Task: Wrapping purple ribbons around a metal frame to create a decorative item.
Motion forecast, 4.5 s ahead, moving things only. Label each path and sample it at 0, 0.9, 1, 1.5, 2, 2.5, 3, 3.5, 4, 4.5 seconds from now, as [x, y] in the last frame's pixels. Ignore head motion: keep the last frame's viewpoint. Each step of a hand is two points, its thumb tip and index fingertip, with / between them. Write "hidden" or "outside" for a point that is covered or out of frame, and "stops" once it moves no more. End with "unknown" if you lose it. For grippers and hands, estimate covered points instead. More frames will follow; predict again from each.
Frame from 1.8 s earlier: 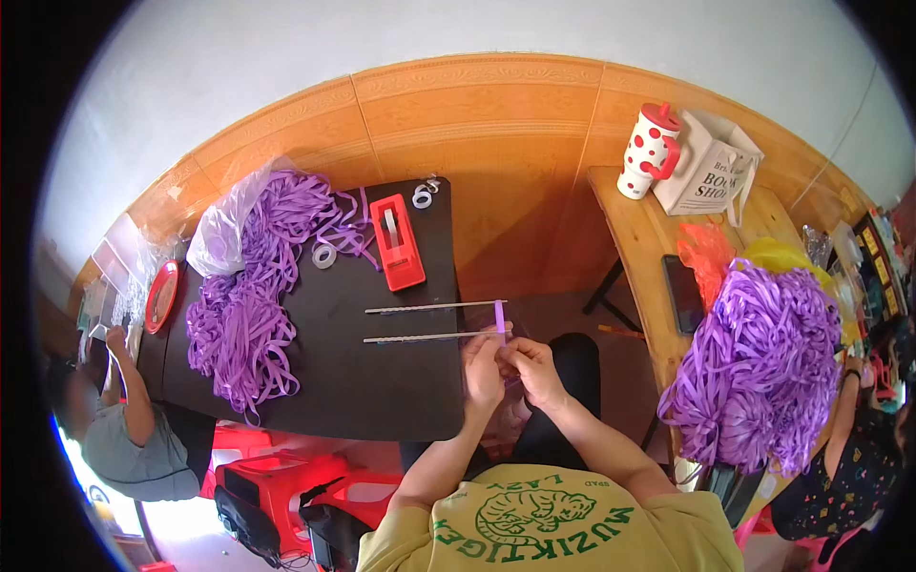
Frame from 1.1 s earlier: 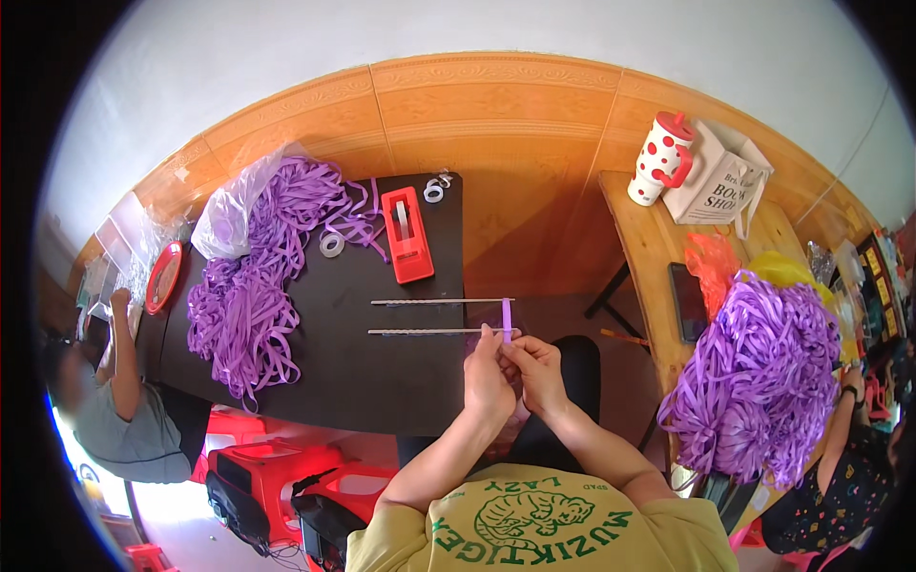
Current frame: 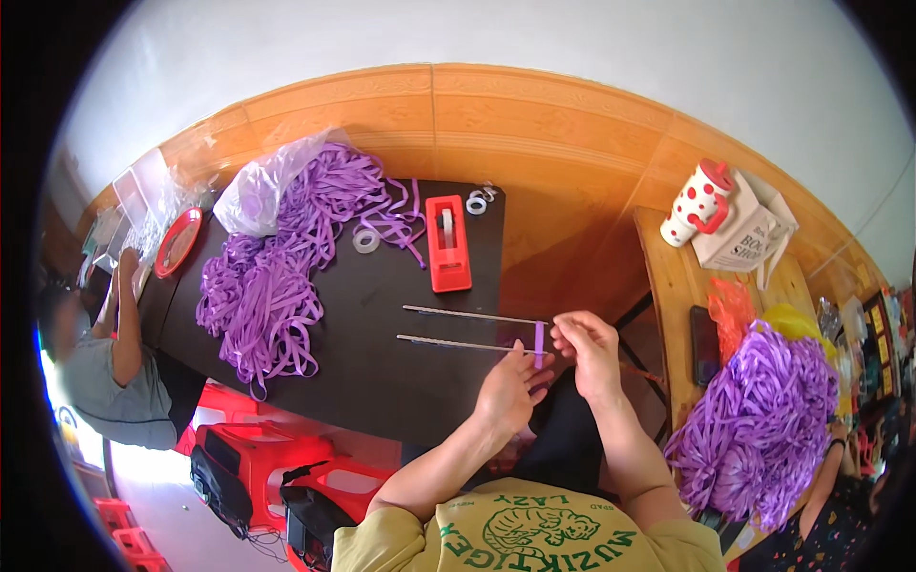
piece of clear tape: hidden [451, 243] [451, 255] [463, 277] [539, 309] hidden hidden hidden hidden hidden
left hand: [518, 342]/[547, 354] [528, 352]/[548, 345] [526, 353]/[546, 344] [520, 345]/[548, 353] [511, 340]/[543, 349] [513, 338]/[533, 352] [522, 329]/[531, 348] [524, 333]/[528, 341] [525, 337]/[532, 348] [532, 344]/[537, 343]
right hand: [564, 319]/[559, 320] [457, 253]/[460, 258] [456, 272]/[459, 277] [470, 281]/[476, 283] [552, 308]/[553, 318] [543, 334]/[551, 342] [542, 332]/[548, 341] [540, 332]/[542, 338] [528, 344]/[521, 341] [529, 338]/[523, 337]

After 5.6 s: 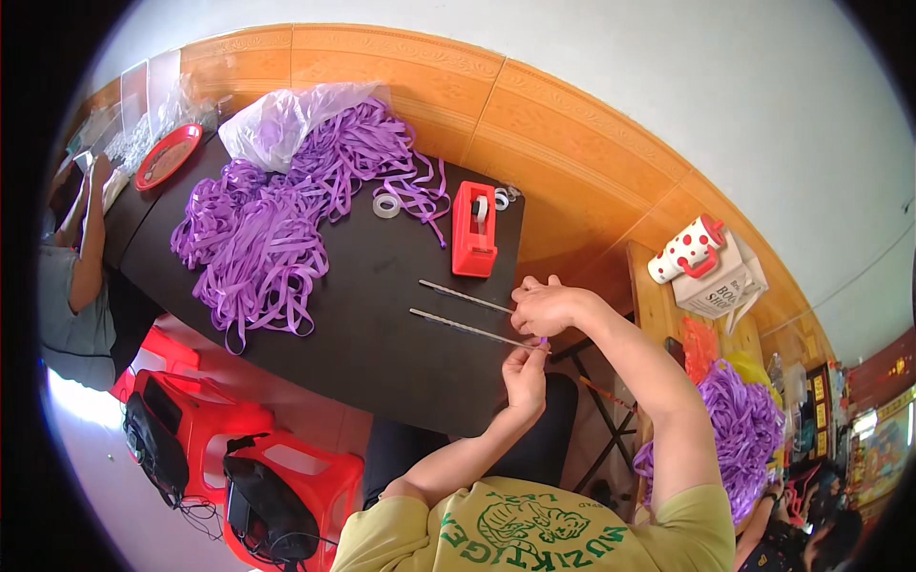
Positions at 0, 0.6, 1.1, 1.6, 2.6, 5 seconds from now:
right hand: [531, 335]/[531, 336] [535, 337]/[534, 337] [541, 333]/[545, 336] [546, 343]/[546, 341] [567, 323]/[536, 341] [515, 401]/[517, 398]

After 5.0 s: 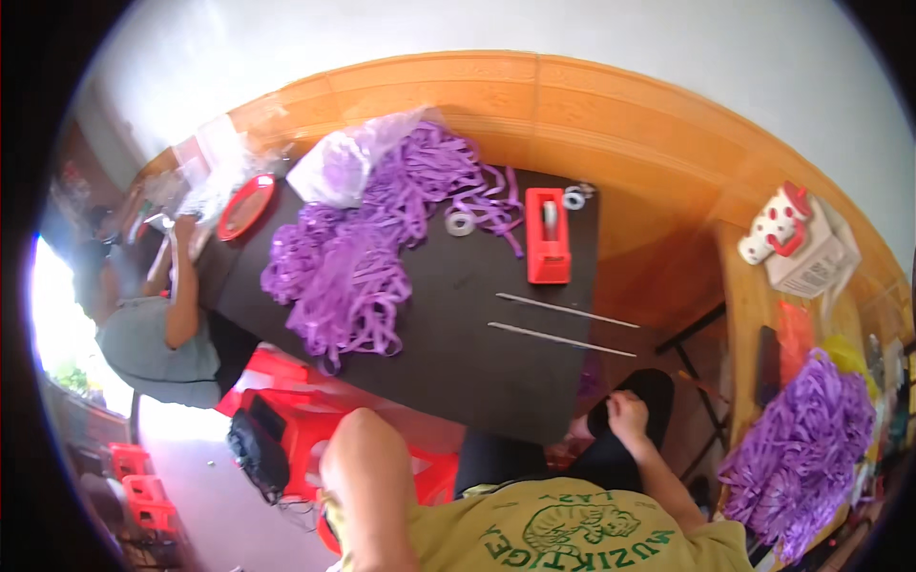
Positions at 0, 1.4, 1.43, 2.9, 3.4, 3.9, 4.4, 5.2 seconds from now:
purple ribbon: hidden hidden hidden [478, 258] [554, 251] [566, 292] [544, 311] [563, 353]
tangled bunch of purple ribbons: [339, 286] [339, 286] [339, 286] [405, 313] [369, 290] [369, 283] stops
right hand: [612, 401]/[614, 398] [609, 409]/[610, 406] [609, 409]/[610, 407] [459, 190]/[450, 200] [687, 250]/[665, 240] [719, 371]/[702, 368] [693, 376]/[675, 379] [653, 440]/[652, 438]

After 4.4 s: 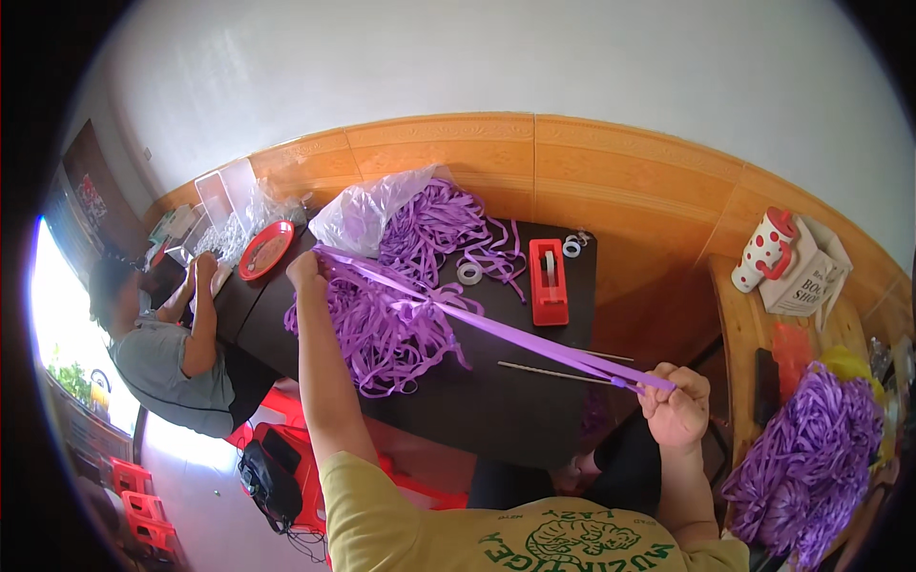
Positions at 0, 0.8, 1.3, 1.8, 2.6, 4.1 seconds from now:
purple ribbon: [544, 347] [563, 385] [572, 407] [606, 391] [626, 452] [638, 408]
tangled bunch of purple ribbons: [381, 329] [377, 327] [371, 326] [360, 324] stops
left hand: [319, 252]/[322, 251] [408, 274]/[415, 267] [337, 274]/[338, 264] [467, 355]/[468, 349] [631, 446]/[630, 443] [625, 429]/[630, 428]
right hand: [678, 393]/[663, 398] [647, 456]/[647, 454] [648, 429]/[645, 427] [716, 421]/[710, 412] [642, 448]/[637, 442] [648, 396]/[647, 388]

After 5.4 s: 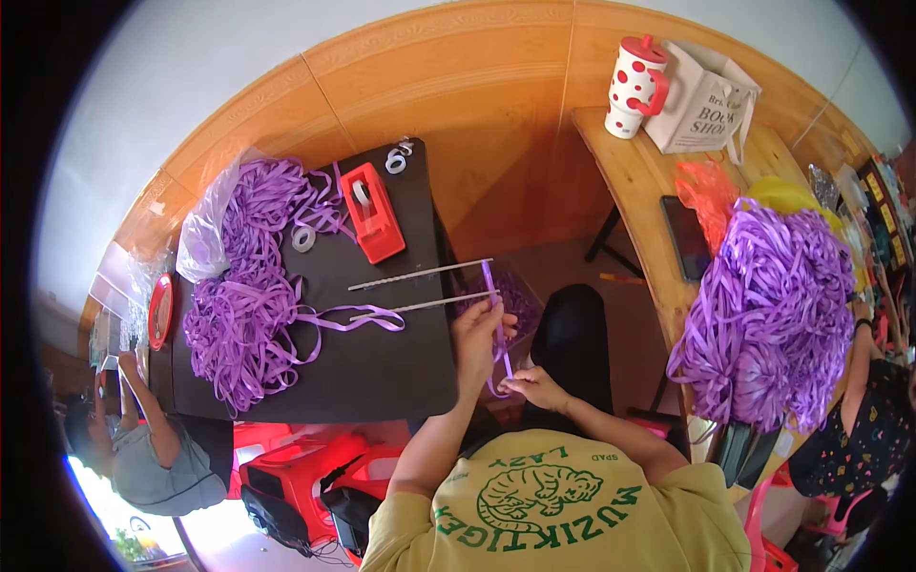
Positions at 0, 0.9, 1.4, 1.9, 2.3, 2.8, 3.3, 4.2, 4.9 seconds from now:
purple ribbon: [499, 326] [504, 334] [500, 322] [495, 312] [495, 312] [494, 321] [492, 319] [489, 311] [494, 332]
left hand: [499, 307]/[502, 300] [512, 351]/[512, 341] [501, 323]/[504, 319] [495, 333]/[508, 334] [497, 337]/[510, 340] [471, 333]/[470, 333] [490, 262]/[483, 263] [486, 335]/[495, 324] [498, 348]/[515, 349]
right hand: [509, 381]/[504, 385] [507, 418]/[509, 418] [507, 410]/[509, 410] [539, 310]/[539, 296] [524, 320]/[513, 305] [503, 341]/[493, 330] [506, 355]/[494, 340] [505, 360]/[502, 353] [504, 328]/[490, 314]

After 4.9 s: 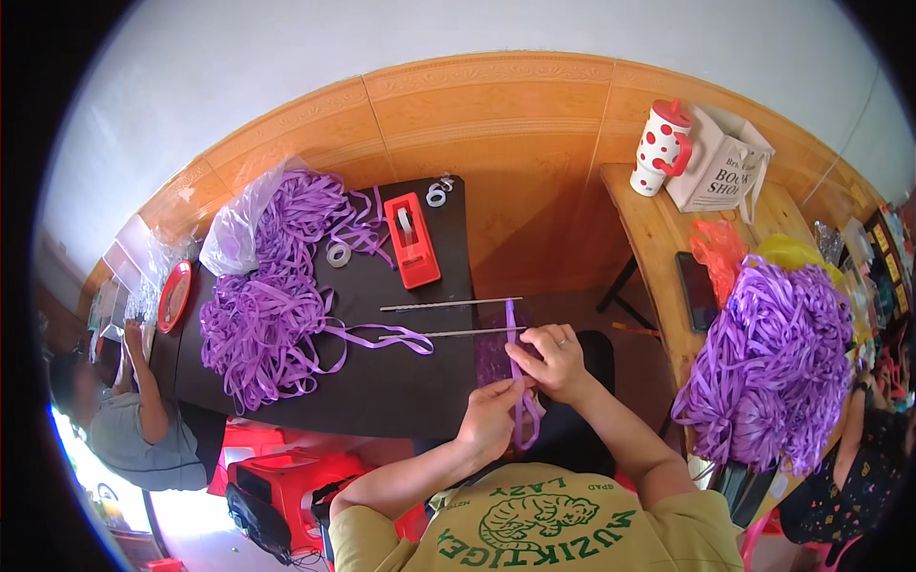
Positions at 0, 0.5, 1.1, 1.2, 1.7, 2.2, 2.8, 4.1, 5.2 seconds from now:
purple ribbon: [515, 365] [512, 352] [516, 350] [510, 316] [505, 293] [506, 319] [502, 320] [488, 327] [505, 336]
left hand: [518, 380]/[533, 383] [518, 396]/[534, 401] [497, 438]/[503, 402] [484, 431]/[485, 391] [532, 386]/[537, 381] [504, 320]/[497, 304] [505, 309]/[506, 300] [501, 307]/[499, 300] [509, 359]/[515, 356]
right hand: [524, 363]/[514, 348] [521, 388]/[509, 367] [507, 365]/[514, 356] [503, 320]/[512, 315] [495, 264]/[500, 270] [497, 300]/[500, 305] [542, 321]/[546, 313] [514, 365]/[512, 362] [553, 337]/[549, 326]

